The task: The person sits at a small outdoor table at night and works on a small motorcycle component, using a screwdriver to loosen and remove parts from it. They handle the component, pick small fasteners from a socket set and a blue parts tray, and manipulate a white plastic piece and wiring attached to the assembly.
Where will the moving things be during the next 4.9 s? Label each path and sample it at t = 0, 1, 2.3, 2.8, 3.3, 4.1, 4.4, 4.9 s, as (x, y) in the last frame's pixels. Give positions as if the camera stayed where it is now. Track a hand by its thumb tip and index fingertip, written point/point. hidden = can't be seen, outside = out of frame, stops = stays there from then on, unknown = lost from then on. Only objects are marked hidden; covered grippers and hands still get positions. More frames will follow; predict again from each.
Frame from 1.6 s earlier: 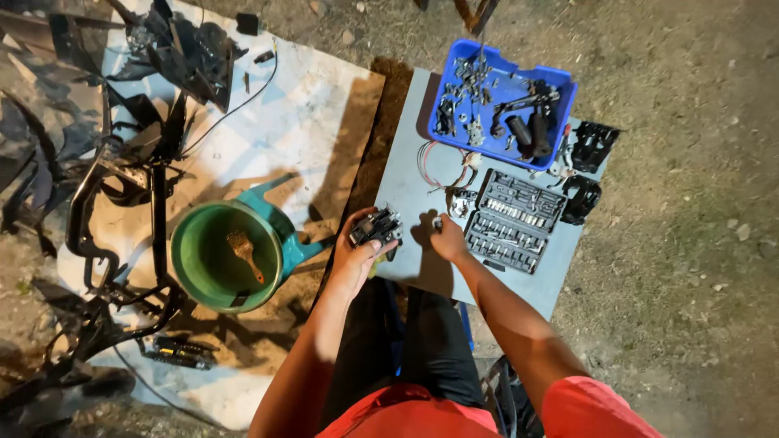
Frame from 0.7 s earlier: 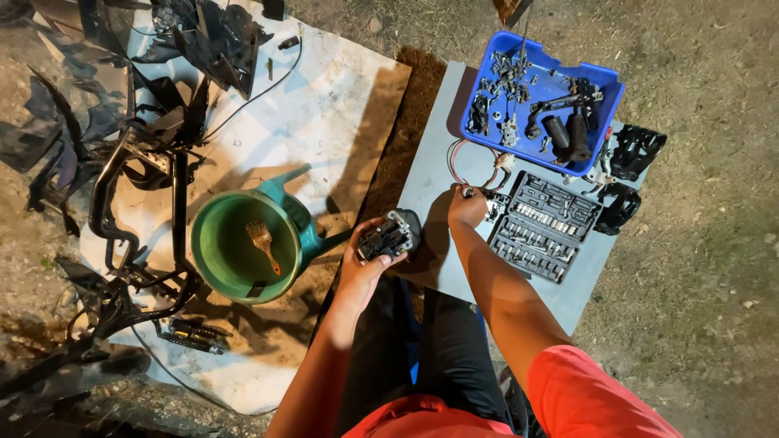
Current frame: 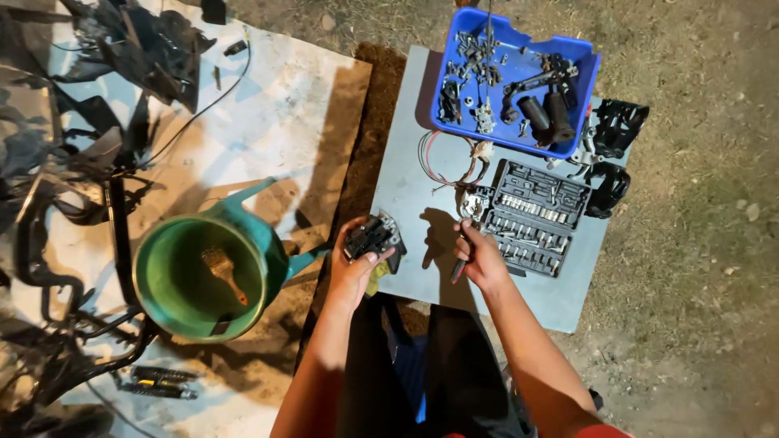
small black motorcycle component: (371, 237) (407, 279) (417, 257) (420, 256) (421, 256) stops
ratchet wrench with red and black handle: (461, 258) (481, 283) (459, 290) (460, 285) (454, 295) (448, 299) stops
left hand: (374, 257)/(364, 221) (411, 310)/(401, 263) (414, 273)/(415, 242) (420, 273)/(418, 241) (421, 272)/(420, 244) (424, 277)/(422, 248) stops
right hand: (467, 224)/(466, 225) (449, 283)/(452, 273) (430, 292)/(431, 284) (435, 288)/(435, 279) (434, 294)/(433, 286) (439, 297)/(433, 291) (434, 300)/(437, 293) (437, 300)/(439, 291)

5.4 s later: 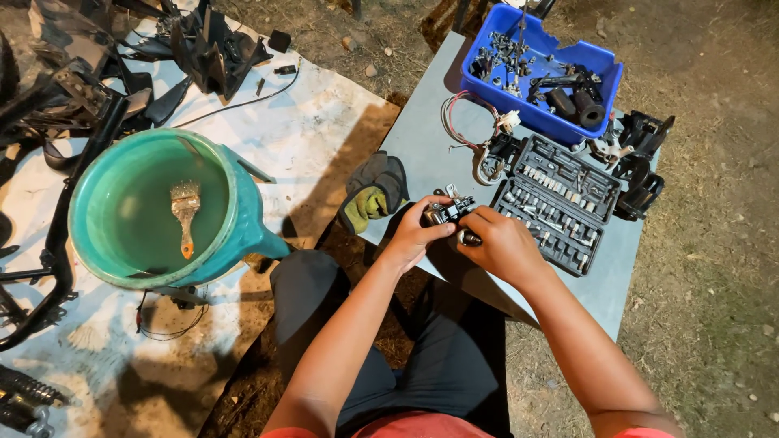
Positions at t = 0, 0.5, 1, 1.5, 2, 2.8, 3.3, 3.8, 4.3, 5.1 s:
ratchet wrench with red and black handle: (469, 237) (465, 239) (484, 230) (484, 231) (472, 233) (466, 231) (502, 224) (505, 227) (476, 207) (465, 212)
left hand: (452, 228)/(450, 204) (451, 231)/(451, 205) (445, 221)/(445, 199) (450, 229)/(447, 200) (450, 229)/(446, 200) (448, 222)/(445, 198) (449, 220)/(444, 197) (442, 209)/(444, 193) (440, 210)/(442, 194) (448, 213)/(445, 197)
right hand: (461, 246)/(466, 227) (463, 248)/(465, 232) (473, 235)/(470, 223) (469, 237)/(465, 224) (477, 239)/(461, 226) (468, 230)/(463, 225) (490, 239)/(477, 203) (494, 217)/(482, 191) (472, 217)/(458, 193) (478, 222)/(457, 205)

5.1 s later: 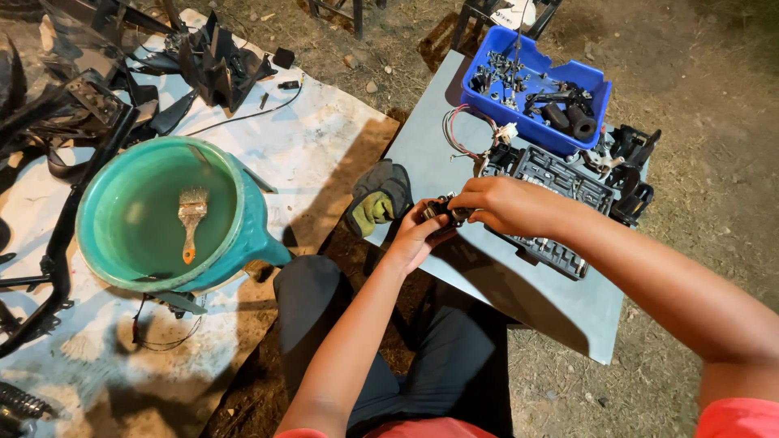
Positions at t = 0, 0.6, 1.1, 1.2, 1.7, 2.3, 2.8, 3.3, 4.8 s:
ratchet wrench with red and black handle: (460, 214) (468, 214) (466, 257) (462, 257) (459, 260) (492, 254) (485, 231) (479, 230) (464, 206)
left hand: (443, 219)/(441, 204) (448, 215)/(442, 202) (458, 225)/(439, 202) (461, 226)/(440, 202) (466, 226)/(438, 204) (463, 229)/(442, 206) (460, 233)/(437, 205) (461, 230)/(436, 205) (443, 218)/(436, 202)
right hand: (472, 224)/(452, 208) (475, 230)/(463, 211) (469, 228)/(482, 227) (471, 229)/(483, 229) (473, 233)/(479, 235) (476, 238)/(481, 220) (482, 244)/(475, 222) (478, 243)/(470, 222) (455, 220)/(446, 196)

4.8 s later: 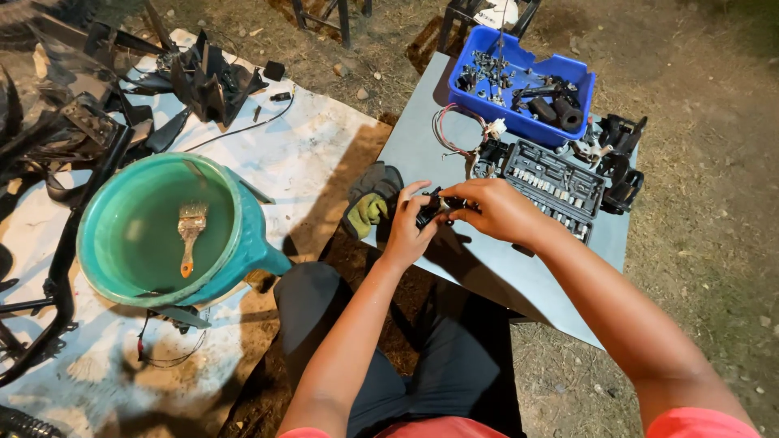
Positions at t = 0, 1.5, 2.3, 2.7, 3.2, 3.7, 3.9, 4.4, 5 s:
ratchet wrench with red and black handle: (460, 204) (457, 195) (484, 223) (465, 196) (465, 200) (469, 199) (471, 204) (489, 235) (487, 239)
left hand: (440, 218)/(432, 202) (448, 214)/(439, 201) (452, 210)/(442, 203) (450, 211)/(444, 202) (453, 215)/(451, 203) stops
right hand: (452, 218)/(442, 195) (457, 208)/(441, 186) (452, 206)/(455, 191) (462, 207)/(449, 186) (458, 218)/(451, 197) (470, 209)/(453, 198) (468, 210)/(460, 192) (455, 209)/(469, 202) (456, 214)/(466, 203)

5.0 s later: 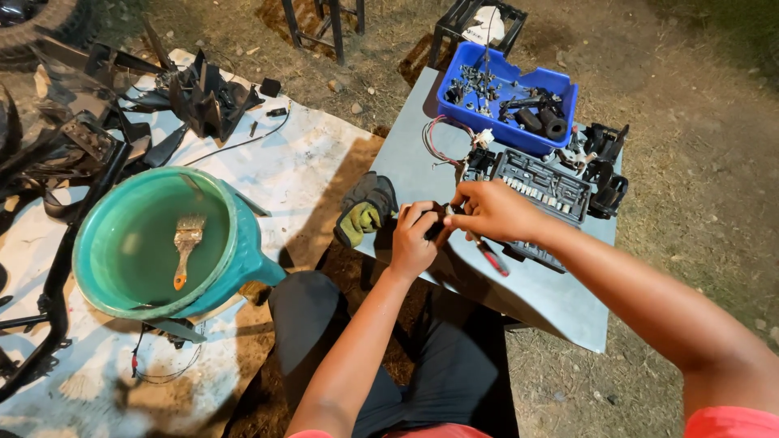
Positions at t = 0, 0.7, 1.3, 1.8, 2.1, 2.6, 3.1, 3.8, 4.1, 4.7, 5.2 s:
ratchet wrench with red and black handle: (481, 246) (477, 249) (475, 249) (482, 249) (465, 216) (463, 215) (489, 249) (464, 219) (479, 253) (464, 218) (490, 253)
right hand: (449, 223)/(458, 212) (450, 221)/(469, 213) (449, 220)/(469, 215) (453, 226)/(465, 210) (467, 228)/(453, 213) (456, 233)/(453, 214) (451, 226)/(460, 212) (468, 232)/(451, 220) (450, 226)/(465, 216) stops

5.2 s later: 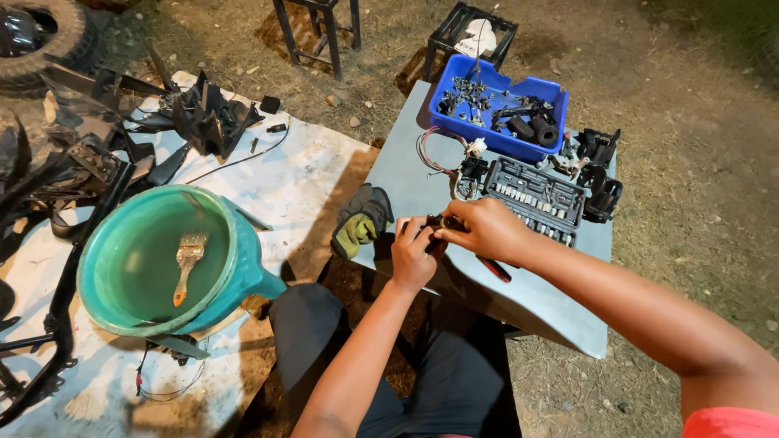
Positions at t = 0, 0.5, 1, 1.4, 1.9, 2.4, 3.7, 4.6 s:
small black motorcycle component: (435, 231) (433, 234) (435, 234) (437, 234) (434, 235) (440, 233) (601, 268) (612, 289)
ratchet wrench with red and black handle: (482, 257) (451, 225) (456, 226) (481, 257) (458, 227) (482, 257) (639, 327) (672, 308)
left hand: (443, 234)/(440, 228) (445, 235)/(440, 231) (444, 239)/(439, 234) (443, 240)/(440, 230) (443, 238)/(441, 228) (447, 239)/(443, 231) (620, 282)/(619, 270) (627, 310)/(624, 299)
right hand: (440, 235)/(450, 220) (463, 230)/(438, 220) (460, 241)/(444, 223) (449, 240)/(455, 225) (463, 240)/(448, 225) (452, 241)/(458, 225) (624, 283)/(651, 280) (652, 322)/(655, 297)

